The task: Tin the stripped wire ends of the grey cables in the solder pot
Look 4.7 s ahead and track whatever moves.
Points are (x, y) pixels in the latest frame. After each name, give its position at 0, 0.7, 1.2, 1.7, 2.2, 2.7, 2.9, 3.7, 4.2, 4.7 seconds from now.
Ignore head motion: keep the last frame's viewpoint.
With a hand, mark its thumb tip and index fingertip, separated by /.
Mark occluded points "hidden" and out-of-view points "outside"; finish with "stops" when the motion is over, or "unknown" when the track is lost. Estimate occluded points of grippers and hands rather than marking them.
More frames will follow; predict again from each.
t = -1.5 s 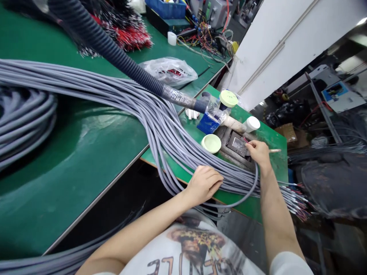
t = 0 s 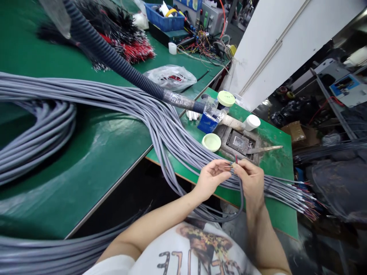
grey cable with stripped wire ends: (242, 200) (239, 206) (235, 205) (234, 211) (233, 216) (227, 215) (227, 215) (223, 207) (227, 203) (231, 204)
left hand: (230, 174)/(229, 165) (230, 176)/(229, 167) (235, 185)/(236, 186) (239, 194)/(238, 196) (236, 199)/(237, 194) (229, 194)/(232, 193) (228, 194)/(231, 194) (220, 182)/(224, 180) (225, 184)/(225, 180) (218, 167)/(221, 166)
right hand: (234, 165)/(233, 168) (234, 179)/(236, 164) (235, 177)/(232, 175) (243, 165)/(244, 173) (230, 181)/(232, 183) (237, 175)/(234, 173) (226, 178)/(224, 177) (232, 174)/(230, 173) (227, 170)/(228, 175) (227, 186)/(219, 182)

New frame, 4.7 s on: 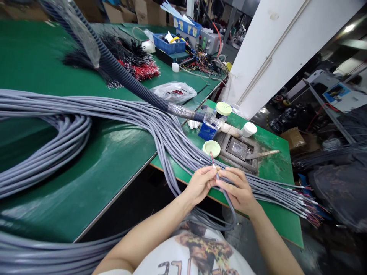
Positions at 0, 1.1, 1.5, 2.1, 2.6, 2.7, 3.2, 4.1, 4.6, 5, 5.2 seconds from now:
grey cable with stripped wire ends: (231, 205) (251, 158) (256, 156) (270, 159) (267, 159) (270, 161) (225, 226) (220, 226) (222, 215) (223, 218) (224, 218)
left hand: (217, 170)/(220, 170) (193, 165)/(196, 163) (193, 165)/(196, 163) (193, 167)/(195, 163) (193, 166)/(195, 163) (193, 167)/(196, 163) (217, 176)/(222, 184) (217, 185)/(224, 191) (217, 184)/(221, 193) (220, 186)/(222, 197) (219, 184)/(216, 197)
right hand: (226, 188)/(218, 183) (224, 135)/(220, 135) (230, 134)/(226, 134) (257, 139)/(253, 139) (255, 140)/(251, 140) (256, 142)/(252, 142) (221, 209)/(210, 205) (220, 212)/(208, 212) (225, 204)/(216, 201) (216, 194)/(213, 207) (214, 193)/(214, 206)

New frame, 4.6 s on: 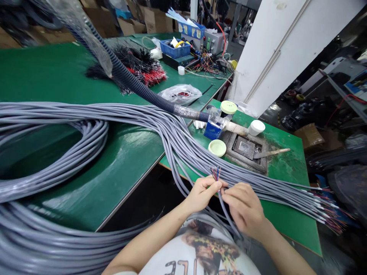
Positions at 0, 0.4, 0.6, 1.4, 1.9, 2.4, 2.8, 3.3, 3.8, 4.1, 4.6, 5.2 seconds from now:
grey cable with stripped wire ends: (227, 215) (228, 217) (230, 217) (234, 221) (239, 222) hidden hidden hidden hidden hidden hidden hidden
grey cable with stripped wire ends: hidden hidden hidden hidden hidden hidden (231, 227) (296, 219) (260, 238) (256, 230) (248, 198) (244, 197)
left hand: (222, 183)/(226, 192) (225, 184)/(227, 196) (224, 183)/(221, 196) (230, 184)/(234, 189) (236, 187)/(241, 188) (251, 210)/(252, 200) (260, 215)/(258, 203) (274, 213)/(272, 207) (264, 200)/(263, 202) (251, 188)/(249, 187) (243, 180)/(240, 178) (240, 175)/(238, 174)
right hand: (230, 203)/(221, 200) (221, 193)/(218, 206) (219, 192)/(219, 205) (225, 196)/(224, 207) (233, 200)/(230, 210) unknown

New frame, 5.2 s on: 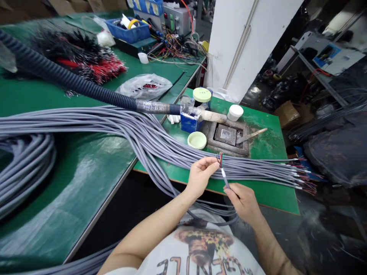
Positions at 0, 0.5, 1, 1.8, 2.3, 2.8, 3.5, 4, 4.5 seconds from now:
grey cable with stripped wire ends: (227, 183) (226, 186) (241, 215) (236, 180) (233, 176) (249, 170) (248, 173) (232, 173) (232, 173)
left hand: (219, 164)/(219, 162) (224, 167)/(219, 166) (229, 178)/(226, 180) (210, 174)/(211, 175) stops
right hand: (227, 189)/(224, 194) (227, 192)/(225, 197) (232, 178)/(224, 172) (208, 139)/(213, 147) (201, 136)/(203, 141) (234, 130)/(236, 136) (234, 133)/(236, 138) (205, 132)/(211, 138) (204, 134)/(208, 139)

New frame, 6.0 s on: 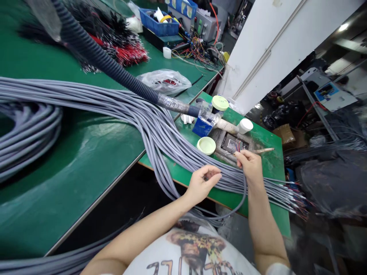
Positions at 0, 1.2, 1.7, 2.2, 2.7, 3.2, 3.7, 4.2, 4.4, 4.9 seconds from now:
grey cable with stripped wire ends: (244, 196) (233, 205) (226, 204) (225, 203) (227, 206) (261, 185) (242, 179) (251, 176) (265, 171) (257, 168)
left hand: (221, 175)/(219, 174) (226, 178)/(230, 177) (228, 185)/(228, 186) (225, 184)/(223, 186) (215, 171)/(219, 172) (182, 165)/(185, 160) stops
right hand: (237, 153)/(238, 163) (226, 179)/(223, 171) (233, 163)/(230, 170) (223, 171)/(221, 176) (225, 184)/(217, 179) (229, 144)/(224, 140) (214, 134)/(212, 133) (226, 132)/(223, 131) (244, 135)/(241, 134) (246, 137)/(244, 137)

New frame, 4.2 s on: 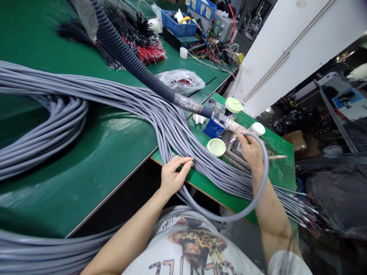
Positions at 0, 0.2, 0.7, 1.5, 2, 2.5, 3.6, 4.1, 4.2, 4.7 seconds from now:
grey cable with stripped wire ends: (264, 183) (278, 179) (268, 176) (259, 221) (247, 226) (239, 198) (243, 218) (261, 195) (261, 194) (261, 198)
left hand: (191, 164)/(193, 161) (190, 164)/(193, 161) (191, 166)/(194, 161) (233, 188)/(235, 183) (234, 192)/(235, 198) (236, 194)/(236, 193) (231, 180)/(230, 181) stops
right hand: (239, 136)/(236, 134) (257, 140)/(254, 138) (258, 142)/(255, 142) (244, 197)/(243, 191) (235, 207)/(235, 201) (236, 202)/(234, 202) (236, 182)/(233, 182) (250, 152)/(255, 158) (249, 152)/(254, 157) (248, 156)/(252, 162)

